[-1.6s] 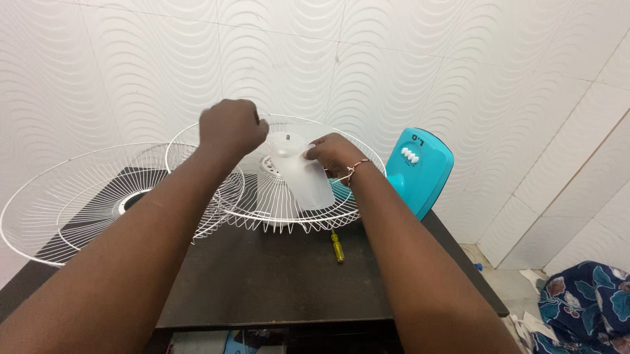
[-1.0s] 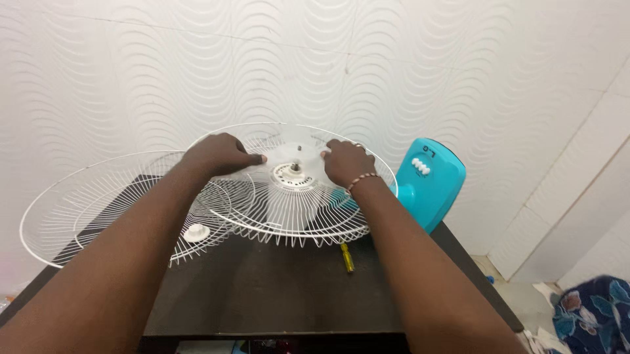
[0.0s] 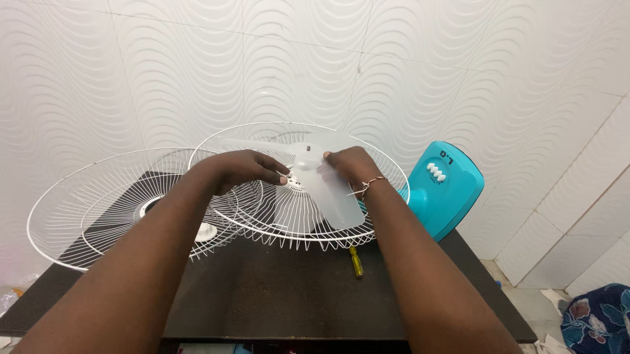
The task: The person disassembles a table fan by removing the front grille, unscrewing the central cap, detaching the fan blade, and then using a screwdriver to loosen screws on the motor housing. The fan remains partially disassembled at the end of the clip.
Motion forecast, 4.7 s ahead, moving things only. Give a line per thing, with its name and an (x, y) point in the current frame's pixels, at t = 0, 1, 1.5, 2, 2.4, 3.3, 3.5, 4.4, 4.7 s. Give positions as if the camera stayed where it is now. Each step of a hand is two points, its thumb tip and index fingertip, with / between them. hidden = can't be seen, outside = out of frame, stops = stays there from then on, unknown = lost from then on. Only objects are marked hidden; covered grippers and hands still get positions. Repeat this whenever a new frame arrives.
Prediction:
left hand: (285, 185)/(286, 172) (299, 204)/(297, 156) (299, 203)/(302, 158) (296, 153)/(278, 148) (288, 161)/(264, 150) (309, 172)/(300, 168) (282, 146)/(268, 149) (237, 135)/(223, 137) (256, 154)/(249, 163)
right hand: (322, 154)/(321, 166) (305, 155)/(343, 149) (306, 186)/(315, 139) (312, 184)/(314, 142) (317, 180)/(317, 141) (329, 159)/(326, 161) (331, 162)/(328, 162) (338, 156)/(345, 151) (331, 155)/(351, 147)

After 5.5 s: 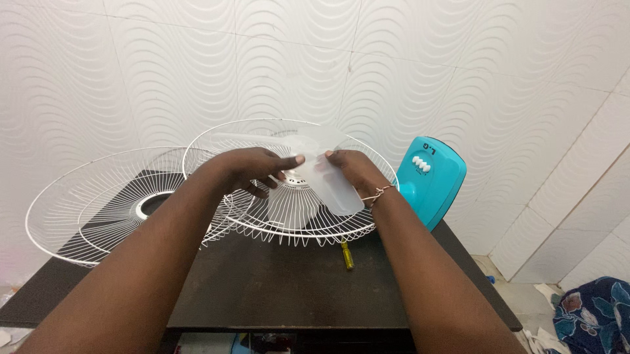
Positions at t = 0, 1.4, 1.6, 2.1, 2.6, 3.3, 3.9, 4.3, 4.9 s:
translucent plastic fan blade: (303, 149) (298, 137) (282, 129) (189, 106) (135, 175) (150, 206) (154, 201) (159, 200) (150, 202)
left hand: (302, 159)/(285, 172) (282, 123)/(288, 129) (265, 113)/(272, 118) (164, 103)/(180, 102) (111, 167)/(122, 165) (132, 201)/(142, 204) (139, 202)/(146, 202) (156, 188)/(131, 204) (180, 126)/(190, 130)
right hand: (328, 153)/(321, 164) (342, 131)/(325, 152) (329, 136)/(314, 158) (281, 190)/(298, 150) (287, 199)/(309, 133) (287, 195)/(303, 142) (316, 161)/(317, 156) (315, 156)/(317, 156) (310, 156)/(317, 155)

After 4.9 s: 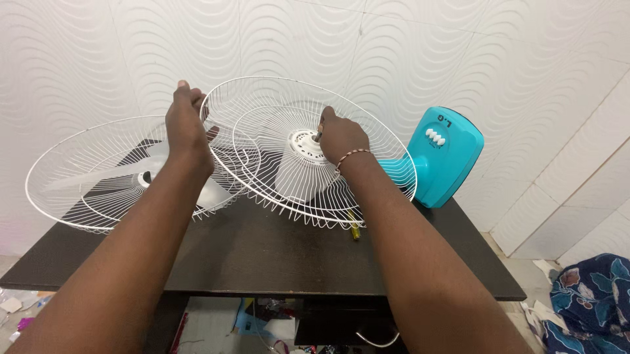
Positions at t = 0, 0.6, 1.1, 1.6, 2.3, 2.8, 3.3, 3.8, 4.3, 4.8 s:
left hand: (184, 88)/(193, 94) (196, 138)/(200, 110) (203, 140)/(200, 115) (192, 149)/(195, 122) (193, 152)/(203, 129) (201, 129)/(201, 124) (278, 151)/(271, 127) (290, 160)/(294, 130) (289, 160)/(295, 140) (289, 162)/(296, 142)
right hand: (320, 126)/(327, 126) (307, 124)/(310, 122) (304, 129)/(308, 120) (300, 124)/(306, 117) (314, 139)/(315, 142) (345, 147)/(353, 144) (313, 154)/(322, 143) (316, 155)/(315, 143) stops

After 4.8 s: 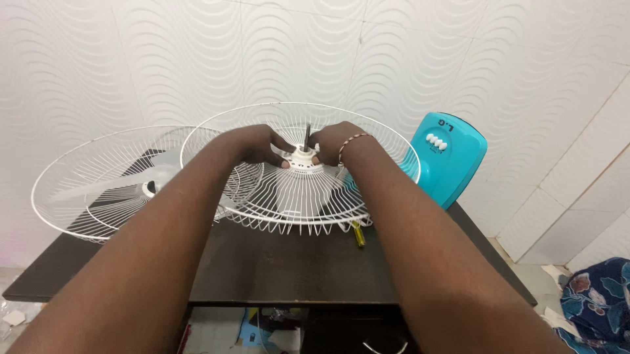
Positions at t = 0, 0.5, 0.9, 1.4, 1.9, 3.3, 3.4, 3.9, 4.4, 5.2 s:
left hand: (287, 171)/(295, 151) (285, 172)/(296, 140) (284, 172)/(296, 151) (295, 173)/(296, 145) (294, 175)/(294, 145) (292, 171)/(292, 134) (291, 173)/(296, 140) (293, 170)/(290, 153) (293, 172)/(298, 145) (291, 173)/(290, 149)
right hand: (316, 166)/(310, 148) (310, 163)/(308, 149) (317, 159)/(308, 146) (304, 162)/(314, 145) (298, 167)/(321, 148) (321, 157)/(310, 146) (323, 155)/(313, 143) (312, 162)/(318, 141) (319, 160)/(314, 139) (312, 161)/(317, 139)

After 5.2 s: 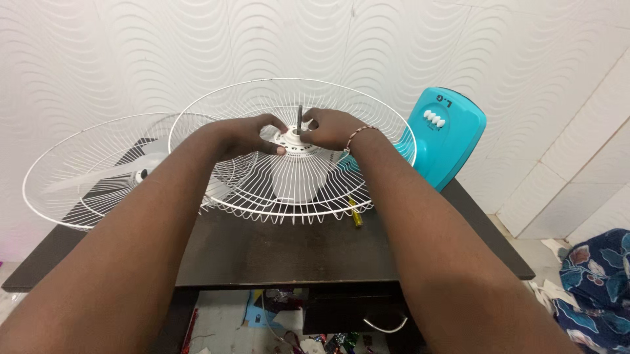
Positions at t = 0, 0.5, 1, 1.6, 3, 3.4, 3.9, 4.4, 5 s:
left hand: (284, 154)/(283, 130) (285, 154)/(282, 122) (281, 154)/(281, 129) (285, 153)/(278, 106) (282, 155)/(273, 128) (281, 154)/(274, 114) (283, 153)/(276, 131) (282, 155)/(278, 118) (283, 153)/(277, 117)

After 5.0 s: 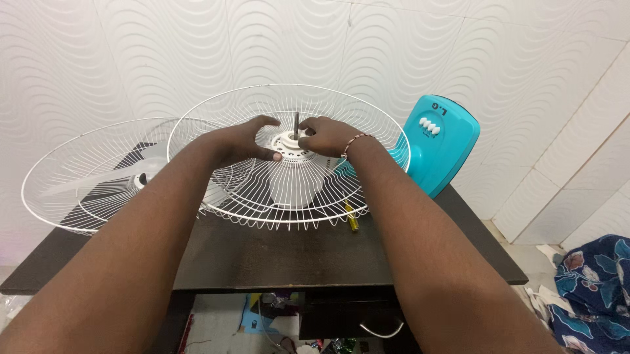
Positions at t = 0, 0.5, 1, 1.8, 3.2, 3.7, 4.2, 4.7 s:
white plastic grille lock nut: (294, 139) (295, 139) (294, 137) (296, 137) (297, 138) (296, 140) (297, 139) (294, 122)
left hand: (282, 160)/(276, 124) (282, 160)/(278, 122) (281, 159)/(284, 131) (281, 160)/(281, 133) (281, 161)/(279, 139) (281, 161)/(273, 141) (285, 163)/(281, 126) (282, 163)/(276, 112)
right hand: (301, 149)/(304, 127) (293, 154)/(309, 135) (296, 152)/(307, 134) (299, 148)/(307, 132) (294, 157)/(304, 121) (301, 154)/(303, 128) (295, 154)/(298, 129) (287, 136)/(298, 111)

